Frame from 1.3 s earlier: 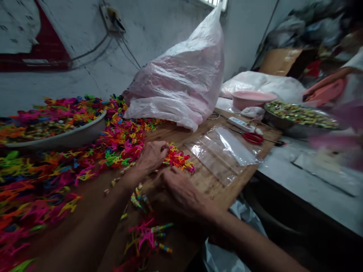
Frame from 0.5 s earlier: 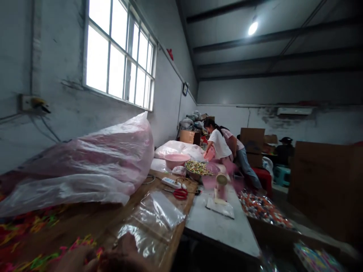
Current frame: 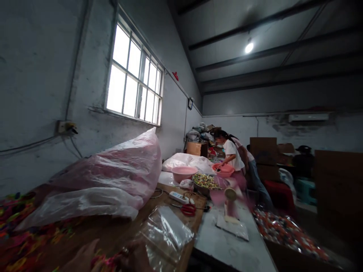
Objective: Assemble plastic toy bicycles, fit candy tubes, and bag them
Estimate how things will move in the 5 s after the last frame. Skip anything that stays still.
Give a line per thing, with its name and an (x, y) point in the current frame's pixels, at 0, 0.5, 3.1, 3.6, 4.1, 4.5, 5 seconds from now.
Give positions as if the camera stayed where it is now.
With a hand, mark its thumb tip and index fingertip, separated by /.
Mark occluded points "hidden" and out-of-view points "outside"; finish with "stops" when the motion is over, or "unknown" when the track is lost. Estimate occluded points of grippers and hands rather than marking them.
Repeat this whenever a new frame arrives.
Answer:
yellow toy bicycle with red wheels and candy tube: hidden (114, 269) hidden hidden outside outside outside

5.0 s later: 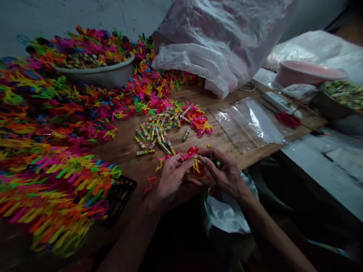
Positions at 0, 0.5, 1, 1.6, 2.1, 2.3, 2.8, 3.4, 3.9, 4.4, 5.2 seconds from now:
yellow toy bicycle with red wheels and candy tube: (194, 161) (196, 166) (198, 170) (161, 142) (170, 162) (170, 162) hidden hidden hidden hidden hidden
yellow toy bicycle with orange wheels and candy tube: hidden hidden hidden hidden hidden hidden (201, 125) (178, 132) (192, 128) (191, 129) (185, 143)
left hand: (200, 160)/(199, 155) (200, 162)/(201, 160) (203, 169)/(204, 166) (169, 147)/(166, 148) (152, 156)/(146, 146) (159, 150)/(159, 140) (198, 142)/(199, 141) (178, 136)/(170, 120) (192, 129)/(189, 128) (190, 137)/(191, 135) (194, 144)/(191, 142)
right hand: (203, 160)/(199, 156) (207, 167)/(200, 160) (213, 175)/(200, 165) (197, 144)/(190, 136) (184, 135)/(185, 130) (193, 136)/(192, 132) (206, 132)/(210, 131) (191, 130)/(194, 122) (199, 126)/(198, 125) (202, 131)/(202, 125) (195, 137)/(186, 123)

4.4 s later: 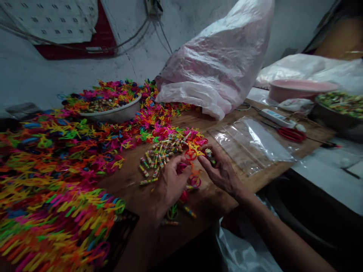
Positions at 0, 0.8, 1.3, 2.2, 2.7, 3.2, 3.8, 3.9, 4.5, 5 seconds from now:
yellow toy bicycle with orange wheels and candy tube: (192, 155) (187, 171) (185, 185) (203, 199) (202, 206) (220, 221) (180, 197) (182, 200) (176, 187) (176, 184)
left hand: (190, 166)/(192, 163) (194, 173)/(191, 170) (184, 189)/(190, 187) (196, 201)/(199, 198) (199, 207)/(203, 209) (217, 218)/(224, 221) (182, 201)/(181, 200) (183, 203)/(182, 202) (180, 185)/(175, 187) (174, 180)/(168, 170)
right hand: (201, 159)/(200, 153) (194, 167)/(184, 153) (198, 188)/(195, 181) (205, 196)/(202, 195) (208, 202)/(204, 203) (226, 221)/(219, 218) (204, 187)/(200, 185) (203, 187)/(200, 190) (205, 145)/(204, 147) (200, 147)/(202, 147)

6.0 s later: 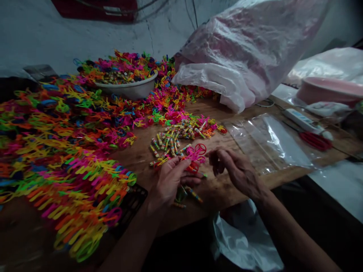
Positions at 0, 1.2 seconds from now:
pink toy bicycle with red wheels and candy tube: (195, 158) (198, 171)
left hand: (194, 161)/(194, 162) (198, 172)/(206, 176)
right hand: (217, 154)/(208, 162) (216, 175)/(210, 171)

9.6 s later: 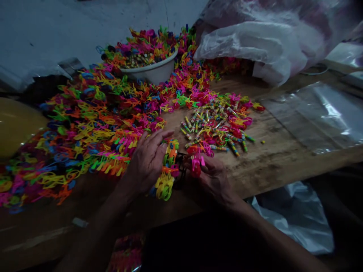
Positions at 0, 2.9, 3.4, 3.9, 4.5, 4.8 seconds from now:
toy bicycle with pink wheels and candy tube: hidden hidden hidden (212, 160) (208, 172) (196, 168)

